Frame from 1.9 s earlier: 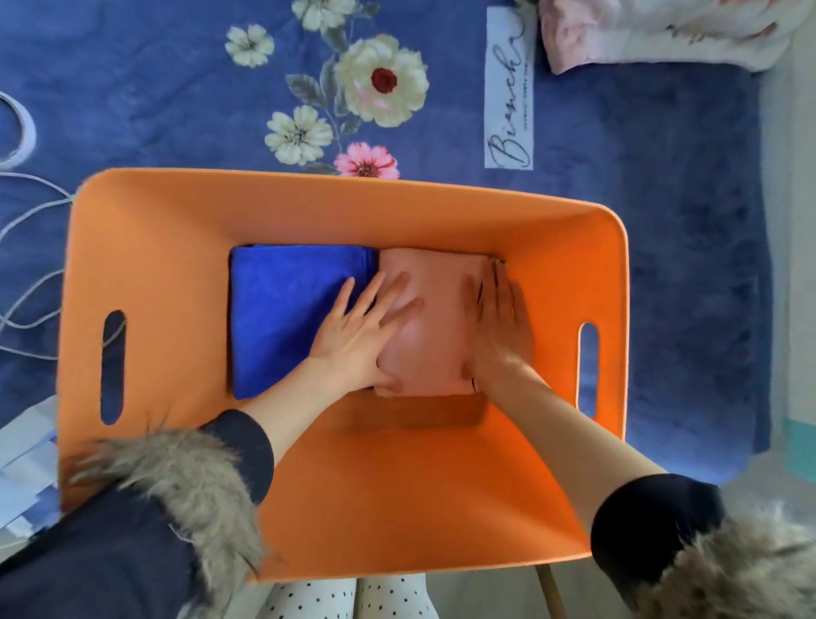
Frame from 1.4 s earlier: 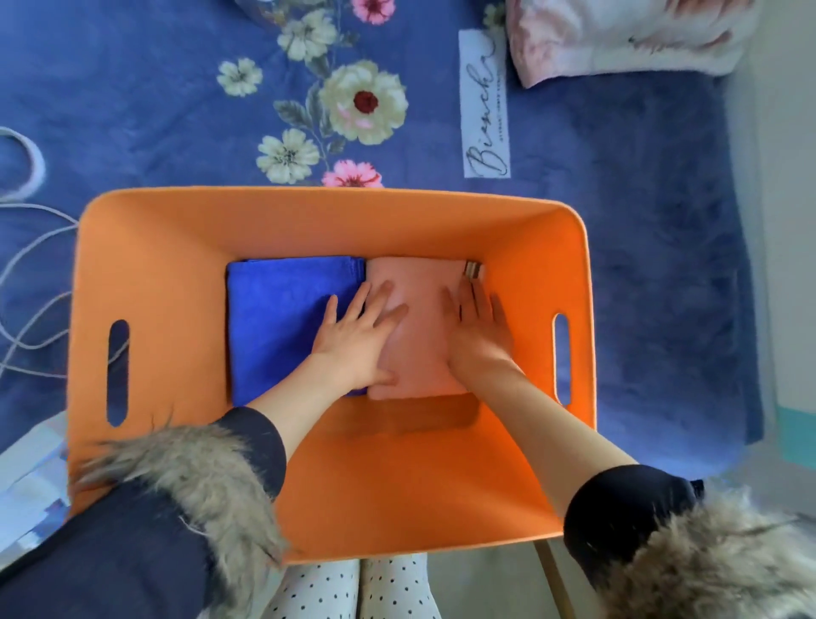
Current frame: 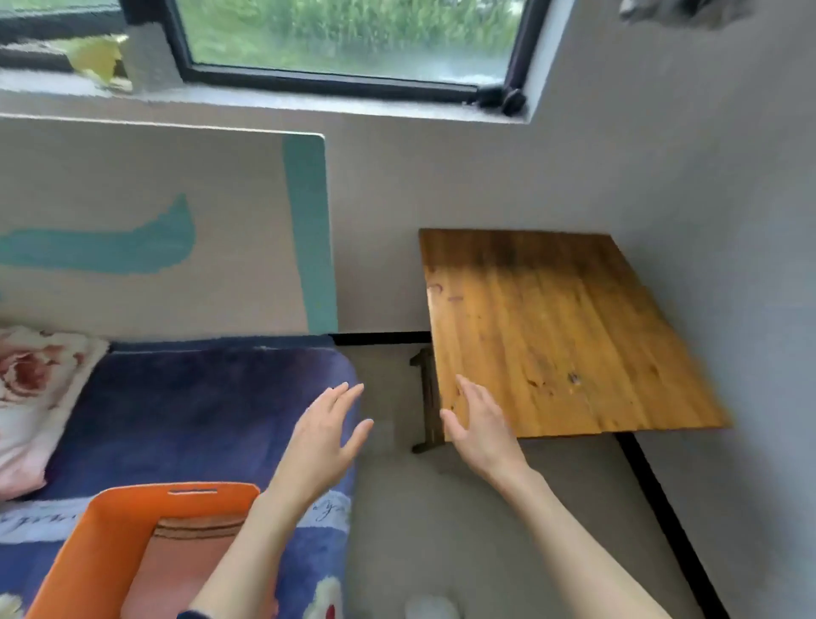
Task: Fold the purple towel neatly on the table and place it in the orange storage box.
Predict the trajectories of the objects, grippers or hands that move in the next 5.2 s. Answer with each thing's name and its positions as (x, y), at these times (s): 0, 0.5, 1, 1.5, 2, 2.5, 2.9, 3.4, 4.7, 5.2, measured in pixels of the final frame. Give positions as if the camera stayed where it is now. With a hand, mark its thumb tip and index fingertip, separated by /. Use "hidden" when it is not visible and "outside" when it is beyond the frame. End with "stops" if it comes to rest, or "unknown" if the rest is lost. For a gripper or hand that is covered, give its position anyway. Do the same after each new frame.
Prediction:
left hand: (367, 418)/(359, 379) (710, 578)/(711, 515) outside outside outside outside outside outside outside outside
right hand: (444, 405)/(458, 370) outside outside outside outside outside outside outside unknown

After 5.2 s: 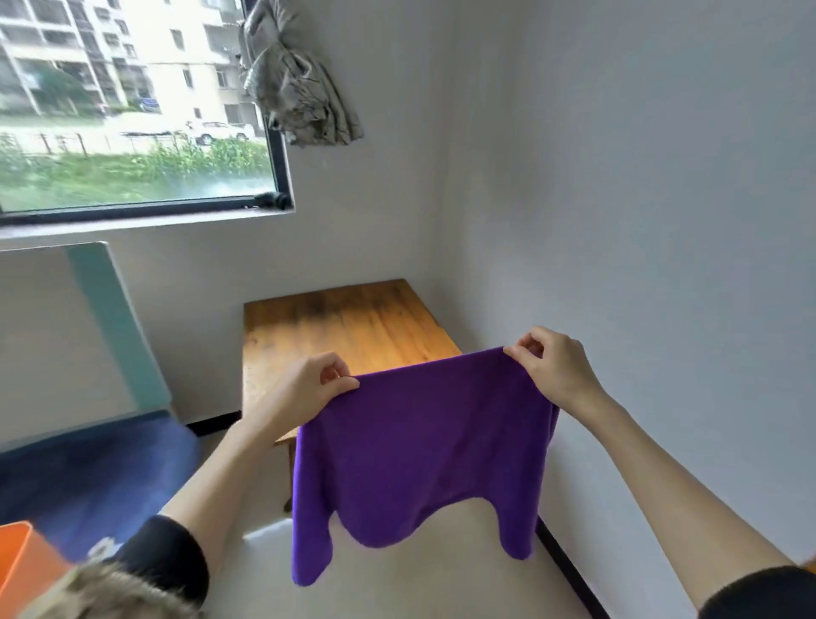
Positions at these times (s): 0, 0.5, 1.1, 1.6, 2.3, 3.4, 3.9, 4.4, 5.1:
purple towel: (421, 440) (333, 383) (362, 334) (353, 341) (360, 344) (348, 350) (339, 347) (337, 351) (330, 347)
left hand: (354, 383)/(348, 385) (277, 345)/(268, 349) (296, 321)/(294, 320) (299, 313)/(298, 318) (296, 337)/(298, 334) (288, 349)/(284, 349) (269, 340)/(271, 340) (257, 347)/(248, 345) (245, 337)/(243, 334)
right hand: (505, 346)/(515, 358) (409, 302)/(409, 308) (414, 283)/(417, 289) (398, 290)/(407, 296) (391, 303)/(393, 304) (338, 369)/(341, 346) stops

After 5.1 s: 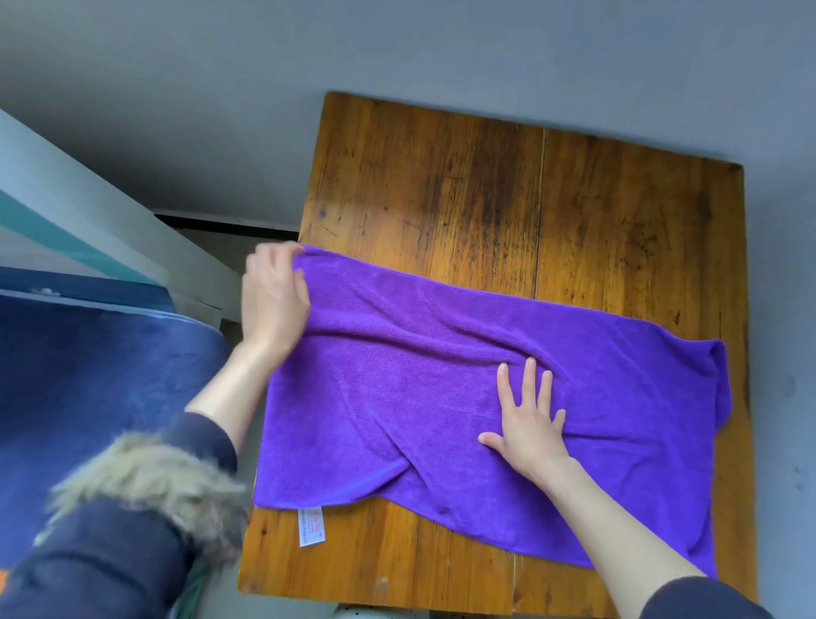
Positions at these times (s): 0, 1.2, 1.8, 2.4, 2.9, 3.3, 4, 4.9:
purple towel: (485, 406) (493, 408) (495, 413) (536, 419) (547, 413) (566, 426) (562, 426) (567, 432)
left hand: (295, 272)/(295, 250) (395, 471)/(390, 398) (602, 448)/(616, 389) (605, 457)/(619, 387) (635, 452)/(650, 382) (678, 511)/(680, 486) (684, 541)/(689, 493) (703, 527)/(693, 499)
right hand: (477, 430)/(504, 363) (448, 484)/(459, 422) (732, 413)/(745, 415) (786, 367)/(786, 364) (755, 421)/(744, 425) (755, 477)/(776, 500) (781, 476)/(758, 492) (789, 486)/(793, 507)

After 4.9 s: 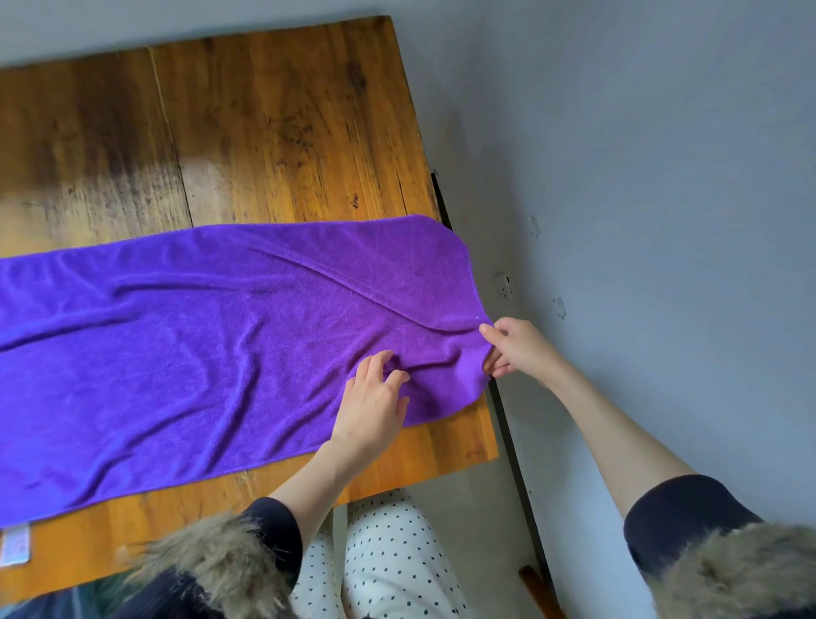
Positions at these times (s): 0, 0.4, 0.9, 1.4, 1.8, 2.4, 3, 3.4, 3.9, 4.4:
purple towel: (227, 355) (231, 355) (208, 351) (186, 352) (175, 357) (51, 402) outside (82, 374) (171, 366) (247, 390)
left hand: (405, 392)/(405, 369) (445, 372)/(440, 373) (386, 384)/(404, 366) (344, 387)/(344, 384) (342, 394)/(336, 405) (38, 440)/(25, 452) outside outside (2, 390)/(16, 385) (94, 333)/(103, 327)
right hand: (480, 325)/(484, 343) (455, 336)/(462, 356) (454, 251)/(456, 274) (437, 229)/(436, 226) (426, 218)/(423, 218) (97, 186)/(107, 189) outside (128, 339)/(118, 293) (236, 351)/(248, 309) (327, 349)/(349, 349)

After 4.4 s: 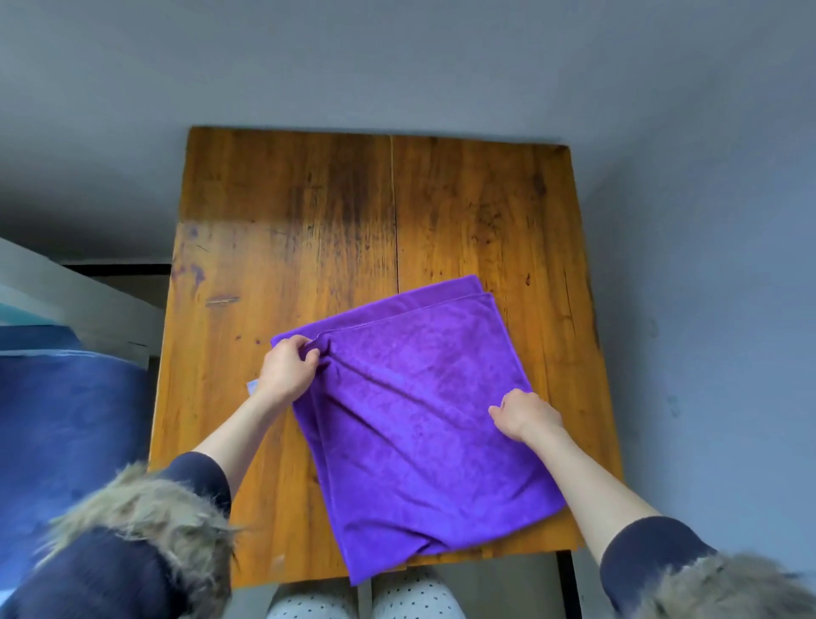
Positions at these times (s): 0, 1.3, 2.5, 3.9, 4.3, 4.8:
purple towel: (421, 425) (420, 418) (380, 357) (248, 283) (296, 279) (328, 114)
left hand: (312, 347)/(310, 343) (273, 342)/(278, 342) (171, 286)/(187, 288) outside outside outside
right hand: (496, 402)/(506, 406) (470, 269)/(466, 272) (555, 239)/(550, 246) outside (627, 58)/(604, 65) outside

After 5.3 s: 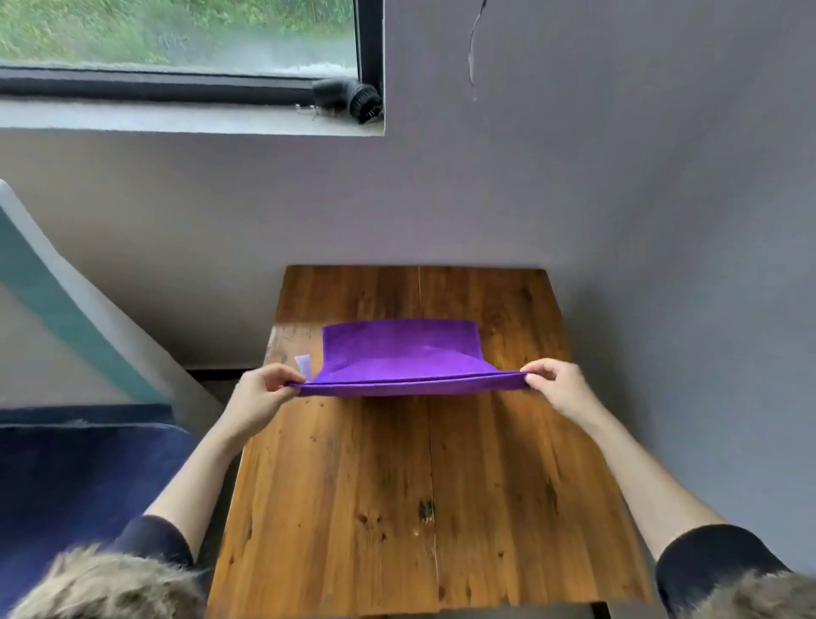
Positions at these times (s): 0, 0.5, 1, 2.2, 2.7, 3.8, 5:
purple towel: (405, 362) (420, 450) (418, 427) (417, 430) (417, 430) (394, 422) (437, 426)
left hand: (297, 390)/(305, 385) (317, 487)/(321, 487) (326, 394)/(330, 392) (397, 426)/(392, 399) (373, 421)/(371, 398) (318, 406)/(317, 407) (456, 429)/(452, 415)
right hand: (528, 379)/(520, 377) (536, 455)/(529, 452) (507, 384)/(500, 384) (420, 428)/(424, 400) (454, 410)/(465, 385) (387, 427)/(404, 398) (485, 465)/(477, 457)

